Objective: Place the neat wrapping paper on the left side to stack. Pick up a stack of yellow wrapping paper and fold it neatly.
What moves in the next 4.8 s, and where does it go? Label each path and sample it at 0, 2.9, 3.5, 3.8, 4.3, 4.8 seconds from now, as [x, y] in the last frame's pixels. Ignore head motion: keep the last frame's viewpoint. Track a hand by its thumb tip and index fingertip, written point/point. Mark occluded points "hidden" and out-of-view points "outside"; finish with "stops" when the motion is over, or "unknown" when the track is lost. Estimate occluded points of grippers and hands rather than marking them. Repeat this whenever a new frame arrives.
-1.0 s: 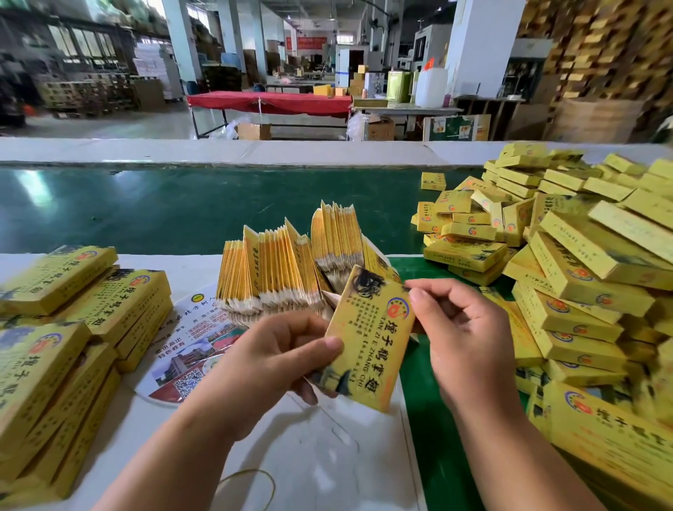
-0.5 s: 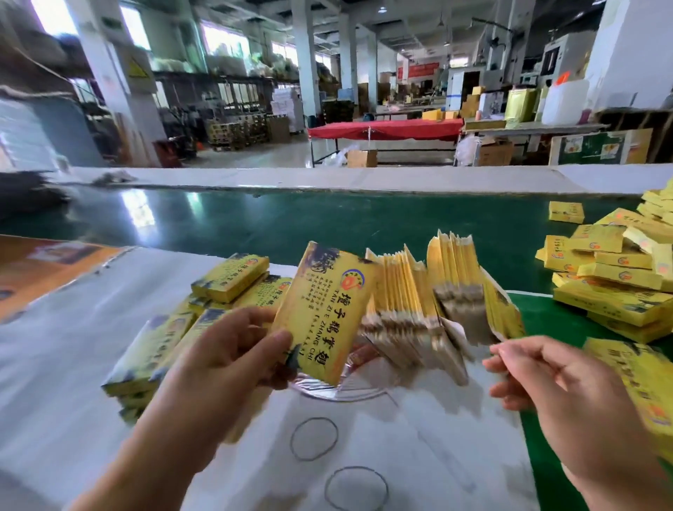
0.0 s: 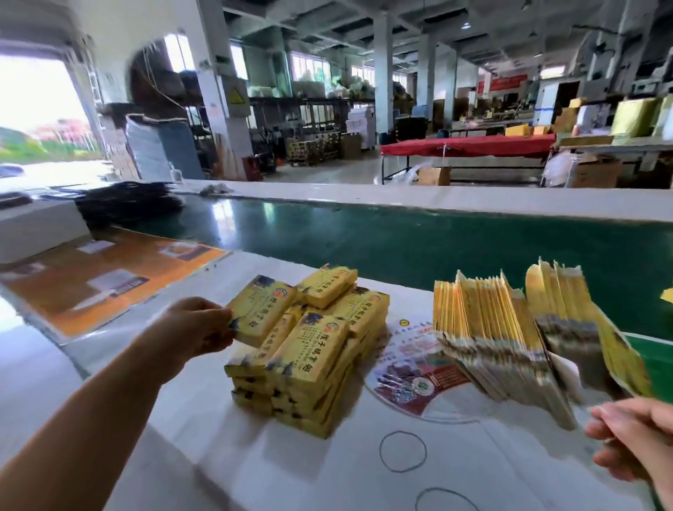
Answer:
yellow printed paper box: [623, 356] [547, 464] [556, 435] [569, 445] [576, 445] [589, 445]
left hand: [229, 317]/[228, 320] [596, 480]/[570, 474] [603, 416]/[599, 413] [579, 392]/[587, 417] [551, 369]/[568, 406] [584, 402]/[604, 415]
right hand: [606, 432]/[597, 447] [597, 425]/[580, 423] [592, 410]/[571, 393] [595, 402]/[575, 411] [631, 390]/[627, 448] [640, 405]/[647, 353]

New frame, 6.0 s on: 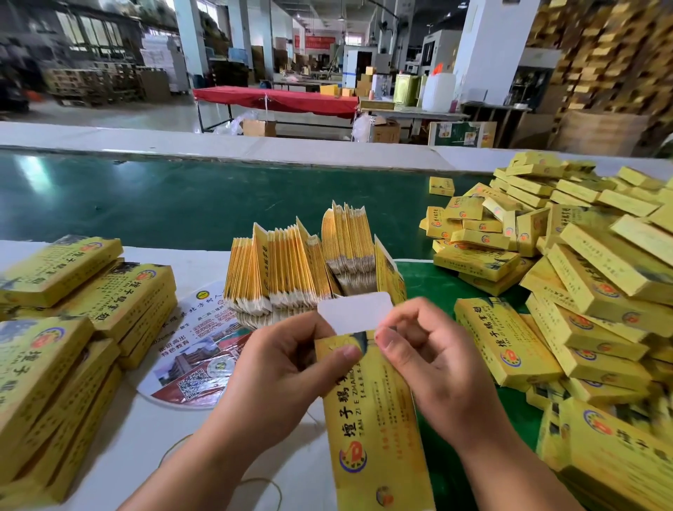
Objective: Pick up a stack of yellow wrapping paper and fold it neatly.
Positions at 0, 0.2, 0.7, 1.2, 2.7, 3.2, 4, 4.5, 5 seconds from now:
yellow printed paper box: [370, 411] [356, 409] [352, 426] [355, 427] [348, 351] [378, 351] [352, 367] [341, 364] [332, 368]
left hand: [358, 349]/[337, 355] [353, 354]/[332, 290] [354, 350]/[341, 345] [343, 337]/[347, 343] [374, 390]/[331, 309] [401, 427]/[378, 303] [349, 356]/[308, 314] [331, 343]/[319, 309] [332, 349]/[331, 346]
right hand: [375, 336]/[380, 339] [368, 348]/[368, 293] [370, 349]/[357, 335] [379, 328]/[363, 342] [367, 326]/[362, 310] [424, 300]/[414, 307] [380, 339]/[405, 313] [375, 350]/[382, 318] [361, 354]/[349, 341]

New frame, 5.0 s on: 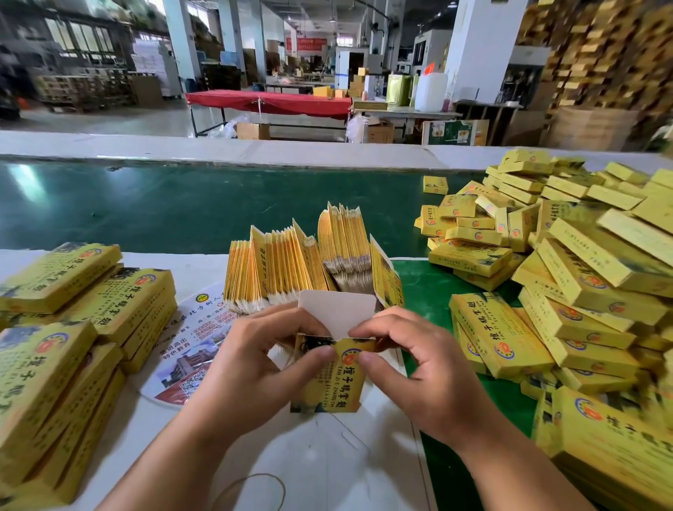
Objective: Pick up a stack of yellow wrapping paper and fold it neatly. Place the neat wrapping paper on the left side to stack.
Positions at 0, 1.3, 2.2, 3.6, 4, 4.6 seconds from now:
yellow printed paper box: [332, 363] [349, 364] [355, 345] [359, 320] [9, 317] outside
left hand: [332, 344]/[330, 342] [331, 332]/[332, 323] [378, 383]/[346, 305] [365, 374]/[330, 298] [29, 391]/outside outside
right hand: [359, 349]/[348, 337] [370, 336]/[365, 322] [373, 317]/[367, 317] [409, 304]/[396, 297] [391, 314]/[374, 337] [382, 320]/[374, 345]

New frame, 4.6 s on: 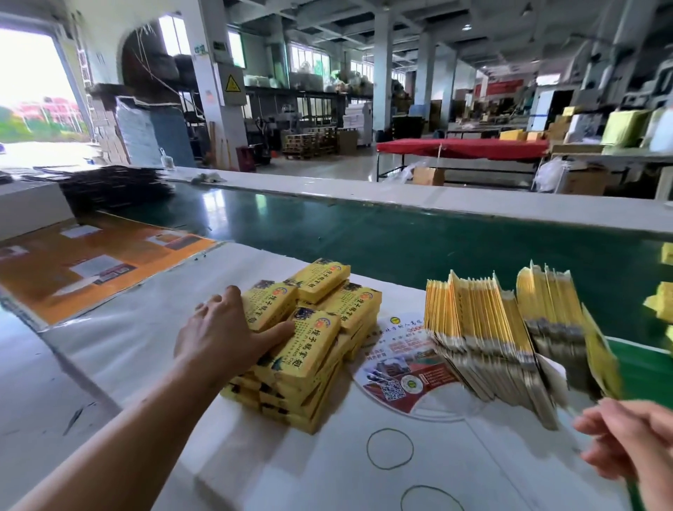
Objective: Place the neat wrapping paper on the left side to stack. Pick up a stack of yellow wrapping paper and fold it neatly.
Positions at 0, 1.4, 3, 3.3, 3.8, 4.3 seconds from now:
yellow printed paper box: [600, 354] [611, 349] [574, 430] [563, 421] [579, 427] [584, 425]
left hand: [293, 321]/[238, 300] [567, 412]/[561, 417] outside/[605, 496] [587, 419]/[594, 416] [561, 398]/[585, 426] [558, 389]/[569, 420]
right hand: [600, 402]/[587, 425] [620, 396]/[626, 414] [606, 408]/[597, 396] [588, 408]/[558, 388] [604, 393]/[588, 431] [617, 399]/[612, 446]

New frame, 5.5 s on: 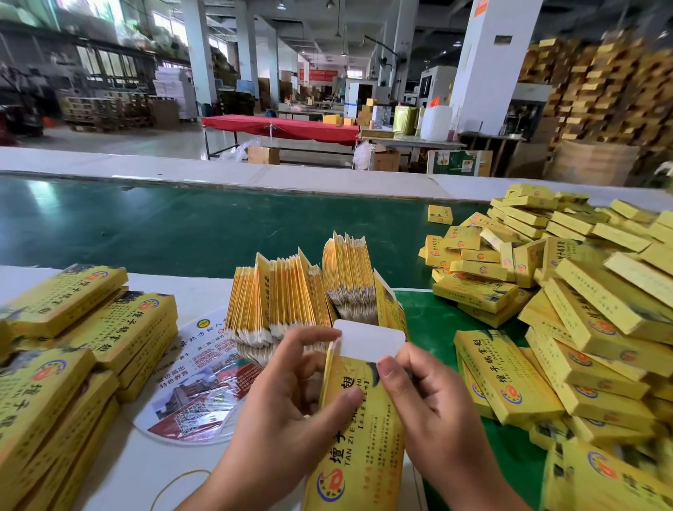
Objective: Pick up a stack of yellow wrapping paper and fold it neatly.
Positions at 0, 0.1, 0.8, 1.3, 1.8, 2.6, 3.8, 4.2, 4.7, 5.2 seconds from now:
yellow printed paper box: [360, 421] [360, 423] [353, 428] [341, 447] [343, 446] [333, 444] [357, 390] [340, 384] [367, 387] [346, 382]
left hand: [362, 393]/[342, 336] [363, 399]/[347, 359] [355, 391]/[334, 323] [348, 382]/[338, 375] [354, 381]/[329, 377] [345, 373]/[335, 358] [374, 446]/[348, 349] [373, 422]/[338, 329] [366, 407]/[352, 336] [347, 383]/[332, 342]
right hand: [377, 358]/[391, 404] [376, 365]/[392, 403] [366, 379]/[376, 325] [366, 383]/[370, 389] [383, 360]/[349, 358] [359, 380]/[355, 376] [374, 364]/[363, 347] [351, 383]/[343, 327] [418, 335]/[415, 325] [383, 367]/[372, 395]

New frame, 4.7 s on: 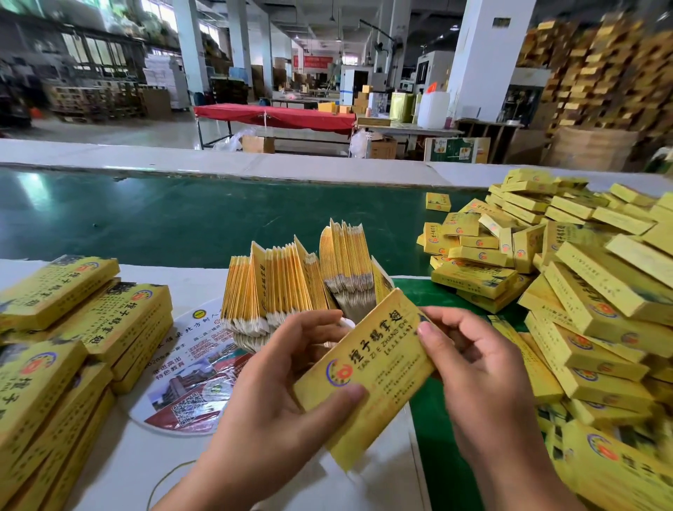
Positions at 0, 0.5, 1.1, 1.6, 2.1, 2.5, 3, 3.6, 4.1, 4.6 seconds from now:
yellow printed paper box: [366, 374] [344, 369] [348, 369] [348, 376] [348, 373] [345, 382] [344, 386] [346, 369] [365, 374] [336, 365]
left hand: [365, 394]/[350, 323] [345, 370]/[329, 329] [337, 364]/[312, 326] [344, 375]/[336, 355] [330, 359]/[332, 327] [330, 361]/[334, 335] [332, 358]/[330, 344] [384, 414]/[340, 324] [377, 428]/[352, 329] [368, 400]/[334, 320]
right hand: [417, 321]/[414, 311] [381, 354]/[371, 382] [382, 358]/[389, 339] [374, 362]/[368, 356] [371, 364]/[386, 330] [371, 365]/[364, 331] [367, 362]/[362, 342] [368, 355]/[369, 354] [385, 346]/[380, 362] [352, 366]/[348, 335]

